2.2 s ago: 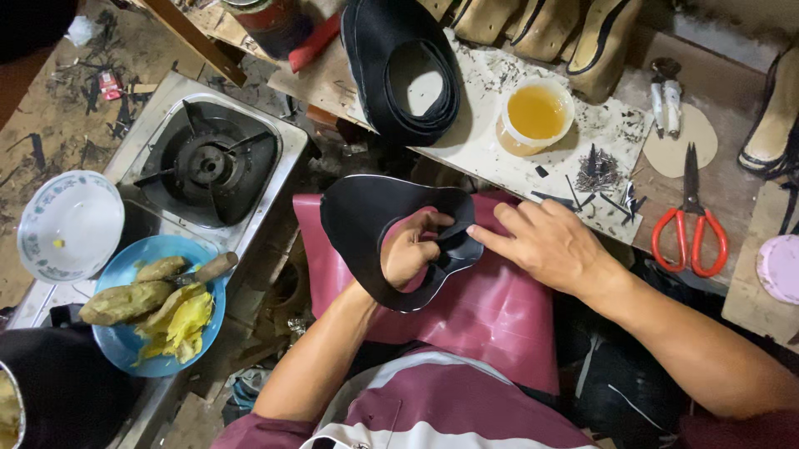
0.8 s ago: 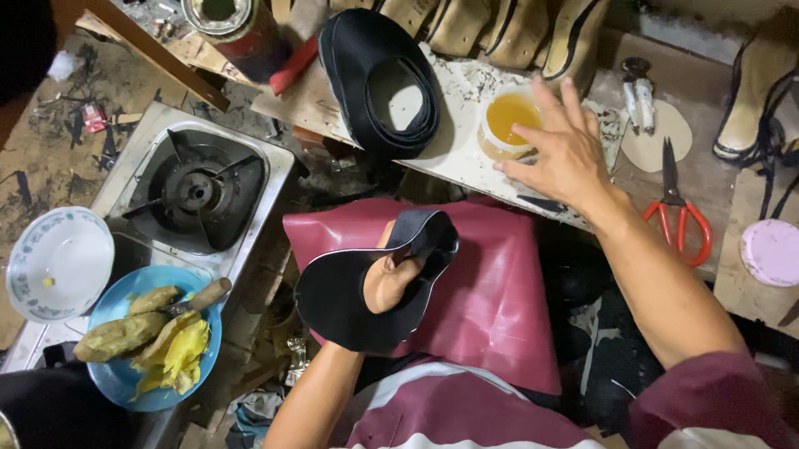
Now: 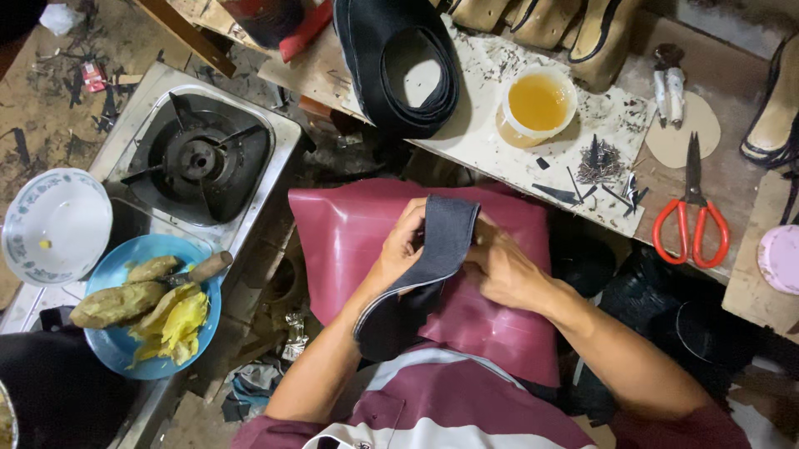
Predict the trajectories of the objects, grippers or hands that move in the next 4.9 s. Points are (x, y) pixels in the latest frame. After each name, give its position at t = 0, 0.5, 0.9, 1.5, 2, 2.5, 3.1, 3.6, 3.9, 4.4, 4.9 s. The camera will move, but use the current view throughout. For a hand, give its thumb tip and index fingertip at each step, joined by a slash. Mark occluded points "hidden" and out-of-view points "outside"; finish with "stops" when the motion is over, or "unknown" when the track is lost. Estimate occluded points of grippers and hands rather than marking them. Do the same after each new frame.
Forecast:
black shoe upper: (431, 262) (446, 259) (428, 248) (443, 256) (467, 272) (326, 244) (366, 266) (367, 280) (381, 275) (386, 302) (316, 255)
left hand: (452, 246)/(449, 211) (428, 244)/(449, 206) (442, 233)/(435, 196) (435, 238)/(420, 210) (432, 234)/(439, 231) (427, 237)/(434, 234) (451, 240)/(463, 239) (448, 227)/(463, 236) (448, 218)/(461, 234) (450, 245)/(453, 229) (432, 231)/(441, 229)
right hand: (471, 271)/(445, 251) (478, 273)/(462, 255) (496, 267)/(476, 258) (450, 249)/(460, 213) (494, 209)/(491, 176) (527, 142)/(544, 121) (492, 237)/(473, 212) (493, 253)/(472, 231) (498, 254)/(470, 238) (529, 185)/(521, 162) (529, 157)/(538, 147)

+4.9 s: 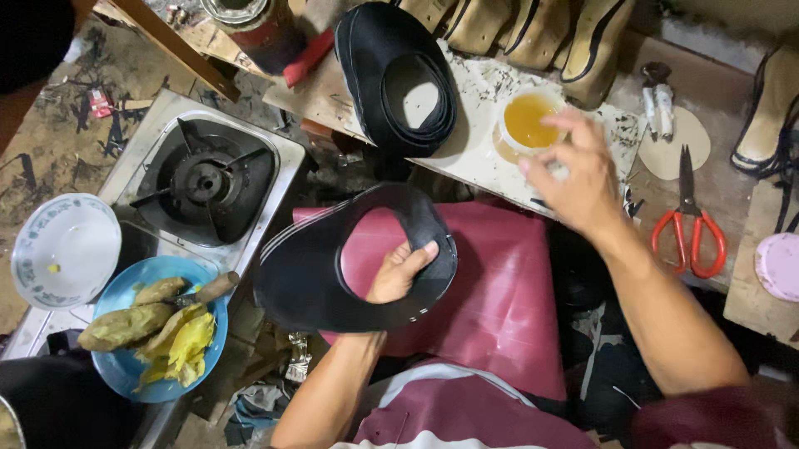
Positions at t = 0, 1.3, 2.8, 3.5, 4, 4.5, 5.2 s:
black shoe upper: (322, 274) (419, 278) (457, 317) (441, 309) (434, 300) (412, 287) (411, 299)
left hand: (432, 248)/(441, 247) (406, 220)/(412, 210) (439, 236)/(458, 243) (435, 237)/(444, 236) (433, 244)/(450, 250) (421, 249)/(428, 263) (431, 257)/(444, 256)
right hand: (520, 178)/(529, 168) (517, 172)/(524, 137) (476, 265)/(469, 227) (489, 266)/(465, 257) (472, 258)/(466, 222) (520, 157)/(531, 136) (484, 278)/(459, 270)

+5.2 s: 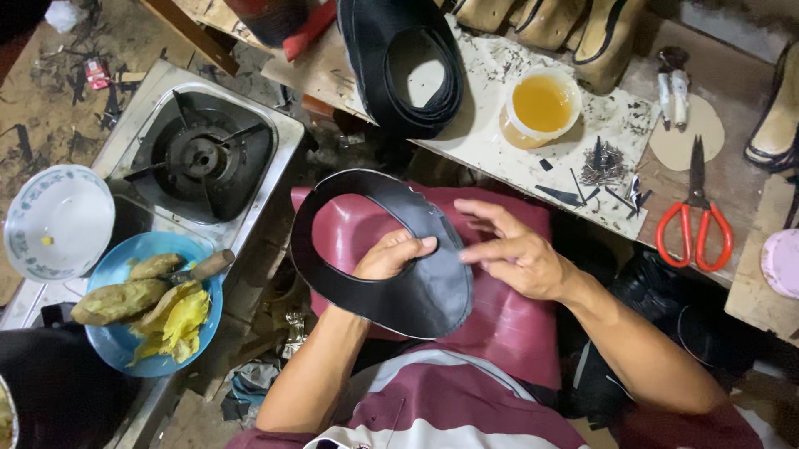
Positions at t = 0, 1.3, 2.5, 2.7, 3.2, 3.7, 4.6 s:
black shoe upper: (412, 284) (418, 303) (420, 287) (424, 285) (432, 268) (437, 262) (444, 269)
left hand: (433, 243)/(446, 243) (437, 240)/(435, 245) (426, 238)/(451, 252) (429, 229)/(453, 237) (421, 211)/(445, 209) (440, 227)/(448, 217) (439, 231)/(458, 230)
right hand: (486, 266)/(461, 257) (483, 222)/(482, 186) (506, 240)/(478, 230) (507, 240)/(480, 230) (483, 237)/(483, 201) (525, 145)/(547, 114) (502, 241)/(475, 234)

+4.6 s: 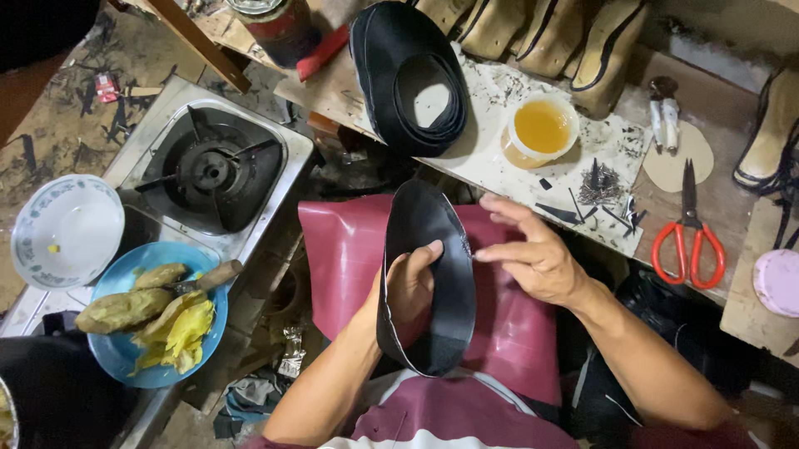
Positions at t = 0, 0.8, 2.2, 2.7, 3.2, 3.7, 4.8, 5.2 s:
black shoe upper: (443, 284) (444, 267) (374, 230) (487, 322) (556, 412) (557, 398) hidden hidden
left hand: (439, 247)/(457, 247) (452, 248)/(450, 278) (413, 240)/(419, 275) (451, 327)/(459, 318) (438, 321)/(447, 317) (410, 320)/(418, 314) (415, 215)/(408, 164) (418, 176)/(411, 168)
right hand: (500, 258)/(474, 250) (490, 264)/(477, 246) (459, 340)/(477, 290) (520, 408)/(560, 360) (544, 428)/(585, 437) (525, 389)/(546, 393) (531, 358)/(542, 342) (573, 317)/(585, 296)

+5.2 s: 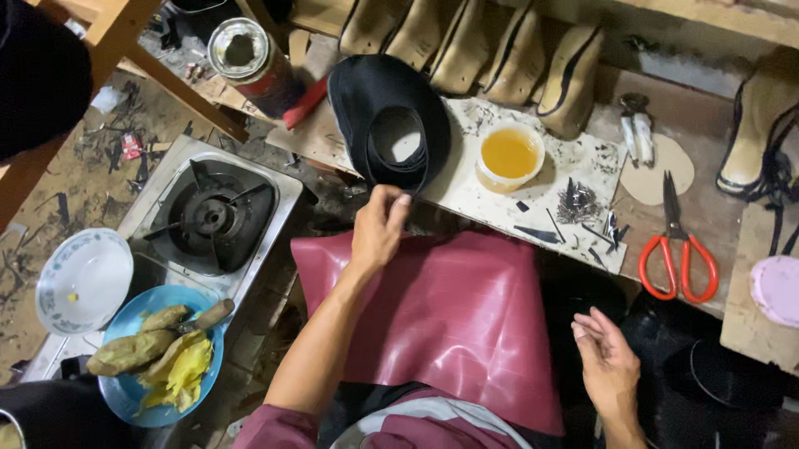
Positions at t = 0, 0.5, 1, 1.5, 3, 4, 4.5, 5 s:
black shoe upper: (381, 106) (357, 350) (376, 354) (365, 330) (347, 289) (369, 273) (361, 284) (391, 317)
left hand: (406, 201)/(400, 194) (423, 280)/(423, 274) (445, 287)/(442, 284) (456, 300)/(438, 309) (415, 288)/(427, 253) (436, 285)/(447, 266) (432, 282)/(447, 250) (434, 265)/(428, 246)
right hand: (579, 332)/(590, 310) (492, 291)/(497, 260) (483, 286)/(481, 256) (484, 292)/(483, 267) (516, 213)/(524, 202) (507, 291)/(467, 288) (502, 294)/(465, 278) (515, 189)/(527, 147)

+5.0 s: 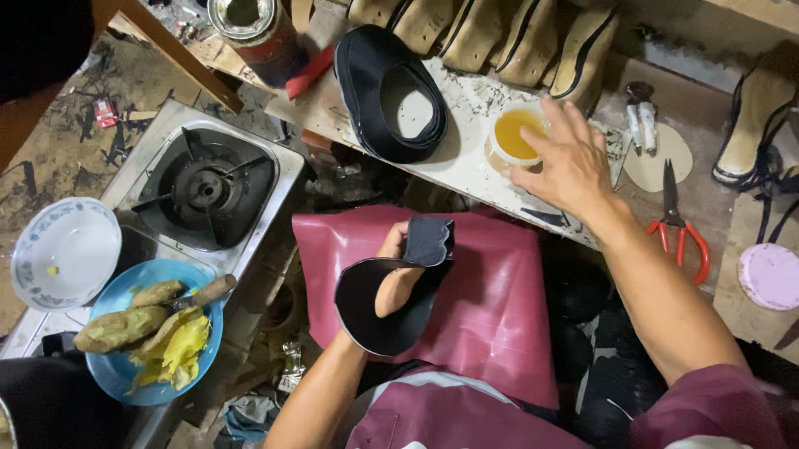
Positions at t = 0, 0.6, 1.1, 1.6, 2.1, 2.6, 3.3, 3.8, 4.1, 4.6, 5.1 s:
black shoe upper: (390, 299) (378, 309) (370, 306) (377, 301) (428, 278) (365, 269) (435, 282) (399, 195) (369, 240) (346, 238) (355, 244)
left hand: (431, 249)/(425, 230) (430, 244)/(425, 221) (436, 255)/(436, 231) (434, 239)/(427, 218) (425, 257)/(420, 215) (432, 244)/(430, 203) (448, 213)/(437, 187) (442, 213)/(454, 210) (440, 224)/(447, 229) (444, 222)/(450, 224) (445, 221)/(454, 227)
right hand: (512, 176)/(527, 136) (468, 278)/(448, 255) (472, 284)/(450, 273) (469, 277)/(447, 262) (454, 300)/(444, 293) (481, 262)/(465, 238) (475, 232)/(489, 185) (485, 213)/(495, 168) (508, 172)/(532, 135) (490, 247)/(483, 220) (498, 249)/(479, 241)

